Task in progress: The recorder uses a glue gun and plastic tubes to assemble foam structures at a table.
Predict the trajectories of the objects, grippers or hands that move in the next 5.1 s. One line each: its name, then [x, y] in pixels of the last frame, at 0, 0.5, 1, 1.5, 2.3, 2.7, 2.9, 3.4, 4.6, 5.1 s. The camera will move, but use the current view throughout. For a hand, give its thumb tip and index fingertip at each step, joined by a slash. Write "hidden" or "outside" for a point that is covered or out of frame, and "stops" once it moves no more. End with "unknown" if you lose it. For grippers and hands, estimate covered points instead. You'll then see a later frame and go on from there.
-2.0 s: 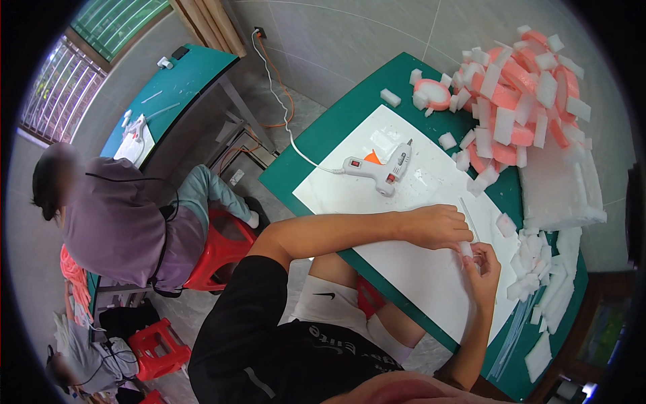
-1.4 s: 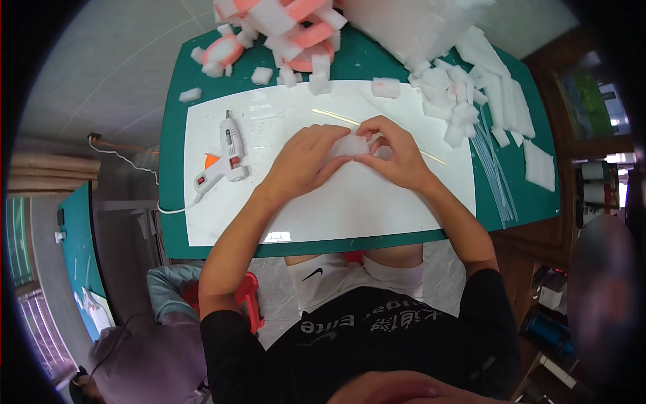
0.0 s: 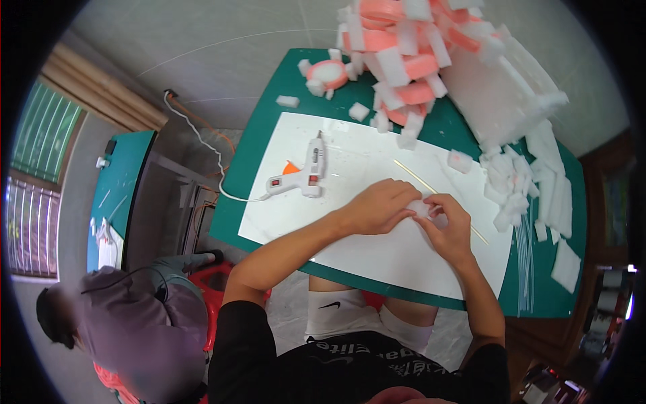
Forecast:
small white foam block: [419, 208] [417, 209] [412, 207] [410, 203] [414, 198] [414, 195] [414, 194] [400, 198] [411, 179] [367, 142]
left hand: [410, 216]/[419, 200] [406, 214]/[417, 198] [398, 208]/[411, 198] [397, 207]/[409, 193] [402, 203]/[413, 186] [404, 194]/[405, 182] [406, 193]/[406, 183] [398, 208]/[395, 188] [408, 185]/[409, 166] [366, 147]/[357, 136]
right hand: [417, 219]/[426, 202] [416, 218]/[424, 202] [410, 218]/[417, 204] [409, 213]/[415, 198] [415, 209]/[422, 192] [415, 204]/[417, 185] [415, 202]/[416, 185] [412, 200]/[409, 186] [423, 184]/[425, 181] [429, 185]/[431, 171]

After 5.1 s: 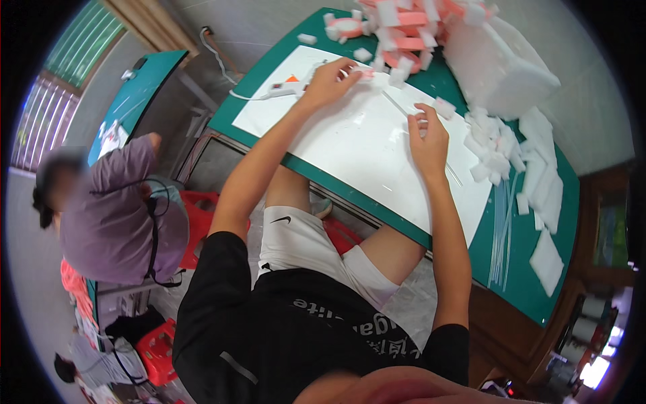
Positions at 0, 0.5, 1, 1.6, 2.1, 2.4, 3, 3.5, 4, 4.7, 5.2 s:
pink foam ring with white center: hidden hidden hidden hidden hidden [150, 76] [150, 76] [150, 76] [150, 76] [155, 73] [273, 32]
small white foam block: [361, 73] [374, 90] [371, 99] [389, 106] stops
left hand: [360, 77]/[355, 70] [370, 95]/[367, 84] [372, 101]/[371, 95] [376, 100]/[376, 97] [381, 100]/[373, 100] [386, 102]/[376, 102] [381, 101]/[378, 98] [254, 38]/[242, 21] [159, 91]/[150, 83] [150, 78]/[150, 76] [260, 75]/[270, 64]
right hand: [410, 117]/[414, 106] [412, 120]/[412, 112] [415, 122]/[414, 116] [416, 126]/[415, 121] [415, 128]/[413, 124] [418, 128]/[417, 124] [419, 128]/[418, 125] [422, 128]/[421, 125] [441, 136]/[441, 131] [437, 140]/[437, 135] [392, 124]/[414, 101]

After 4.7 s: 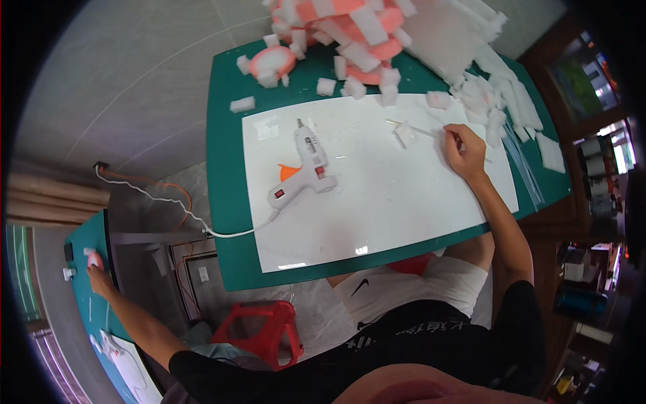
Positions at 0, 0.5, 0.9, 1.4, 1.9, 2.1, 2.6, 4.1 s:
white hot glue gun: [311, 165] [311, 165] [311, 165] [293, 158] [415, 242] [411, 238] [409, 244] [364, 190]
pink foam ring with white center: [94, 262] [263, 137] [441, 168] [450, 197] [452, 199] [455, 200] [453, 201] [467, 199]
small white foam block: [405, 134] [405, 134] [405, 134] [405, 134] [405, 134] [405, 134] [405, 134] [418, 145]
left hand: [90, 264]/[89, 262] [238, 193]/[240, 171] [401, 225]/[415, 211] [271, 192]/[275, 159] [384, 255]/[386, 236] [376, 255]/[378, 242] [371, 257]/[376, 238] [412, 166]/[414, 136]
right hand: [448, 133]/[446, 129] [431, 156]/[434, 118] [439, 186]/[450, 138] [437, 204]/[449, 162] [436, 206]/[447, 164] stops

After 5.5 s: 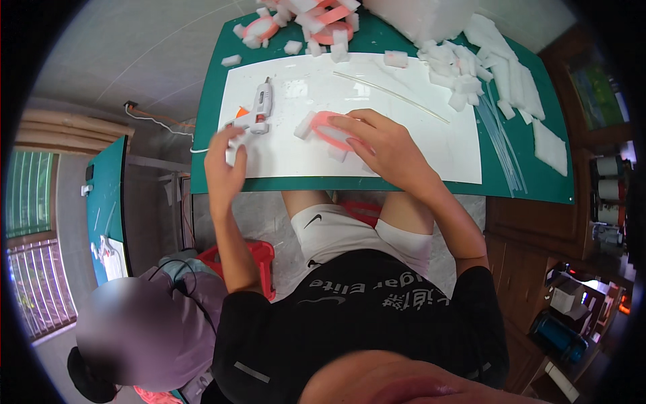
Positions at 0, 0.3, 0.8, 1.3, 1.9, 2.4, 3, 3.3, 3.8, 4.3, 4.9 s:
white hot glue gun: [259, 108] [261, 107] [292, 164] [283, 166] [249, 123] [255, 111] stops
small white foam block: [304, 125] [301, 128] [297, 135] [297, 134] [297, 135] [295, 138] [296, 138] hidden hidden hidden hidden
small white foam block: [314, 47] [314, 47] [314, 47] [314, 47] [314, 47] [314, 47] [293, 61] [314, 121] [330, 138] [332, 133] [333, 131]
left hand: [245, 144]/[247, 132] [241, 129]/[249, 107] [269, 175]/[269, 156] [262, 178]/[259, 165] [243, 143]/[244, 124] [269, 78]/[269, 60] [300, 71]/[285, 58] [314, 138]/[303, 109] [328, 160]/[327, 127] [332, 154]/[333, 121] [319, 152]/[323, 123]
right hand: [353, 145]/[337, 119] [347, 142]/[351, 117] [340, 145]/[350, 124] [342, 144]/[349, 125] [345, 145]/[352, 125] [341, 146]/[346, 127] [341, 144]/[348, 126] [340, 144]/[348, 124] [344, 144]/[348, 123] [344, 138]/[350, 120] [338, 145]/[341, 131]

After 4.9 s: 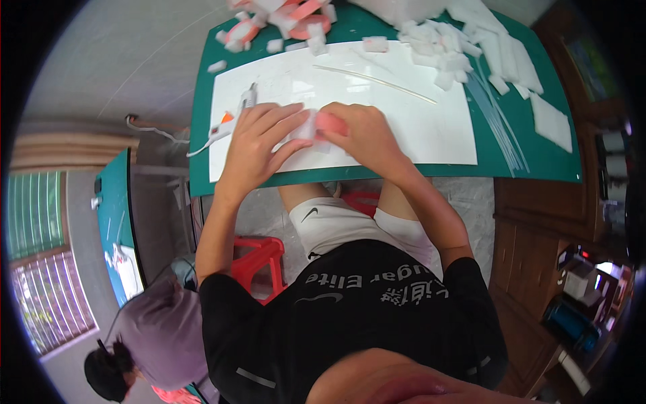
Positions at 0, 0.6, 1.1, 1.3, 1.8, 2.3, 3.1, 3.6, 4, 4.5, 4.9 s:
pink foam ring with white center: [320, 124] [329, 129] [328, 124] [328, 126] [302, 115] [318, 124] [290, 139] [292, 145] [267, 111] [230, 35] [247, 38]
small white foam block: hidden hidden hidden hidden [278, 135] [307, 156] [306, 169] [314, 165] [290, 129] [244, 43] [250, 51]
small white foam block: [307, 124] [311, 124] [314, 123] [314, 125] [278, 97] [283, 115] [255, 154] [260, 159] [238, 125] [233, 77] [231, 47]
left hand: [300, 146]/[300, 117] [288, 134]/[296, 112] [311, 140]/[315, 110] [313, 142]/[318, 113] [280, 101]/[277, 88] [287, 116]/[281, 104] [276, 152]/[263, 140] [281, 158]/[260, 147] [254, 122]/[237, 119] [224, 43]/[215, 47] [209, 72]/[199, 68]
right hand: [319, 137]/[321, 123] [304, 136]/[317, 129] [327, 132]/[330, 116] [327, 134]/[330, 119] [358, 98]/[349, 78] [349, 118]/[347, 92] [449, 148]/[433, 134] [450, 174]/[435, 161] [459, 180]/[448, 171] [489, 175]/[481, 164] [484, 152]/[479, 140]

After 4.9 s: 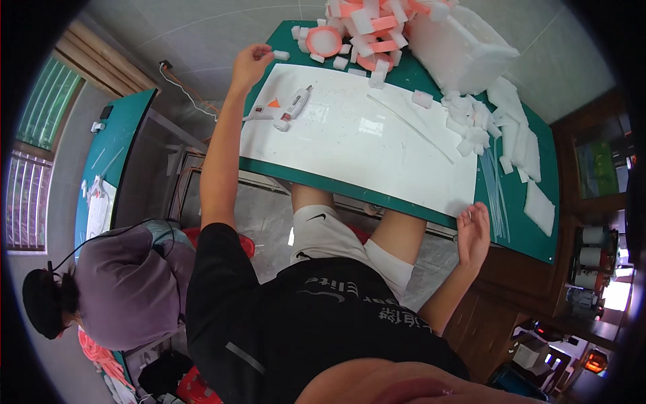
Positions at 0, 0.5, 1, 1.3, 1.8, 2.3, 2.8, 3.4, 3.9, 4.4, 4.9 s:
left hand: [275, 57]/[266, 49] [220, 160]/[231, 170] [264, 237]/[264, 237] [290, 206]/[291, 202] [373, 257]/[420, 240] [364, 266]/[404, 254] [368, 258]/[404, 243] [390, 267]/[433, 258] [377, 271]/[418, 262] [392, 277]/[431, 269] [401, 276]/[441, 268]
right hand: [479, 215]/[477, 204] [464, 204]/[464, 195] [442, 174]/[444, 166] [435, 175]/[440, 166] [428, 178]/[435, 165] [427, 177]/[434, 165] [425, 178]/[432, 165] stops

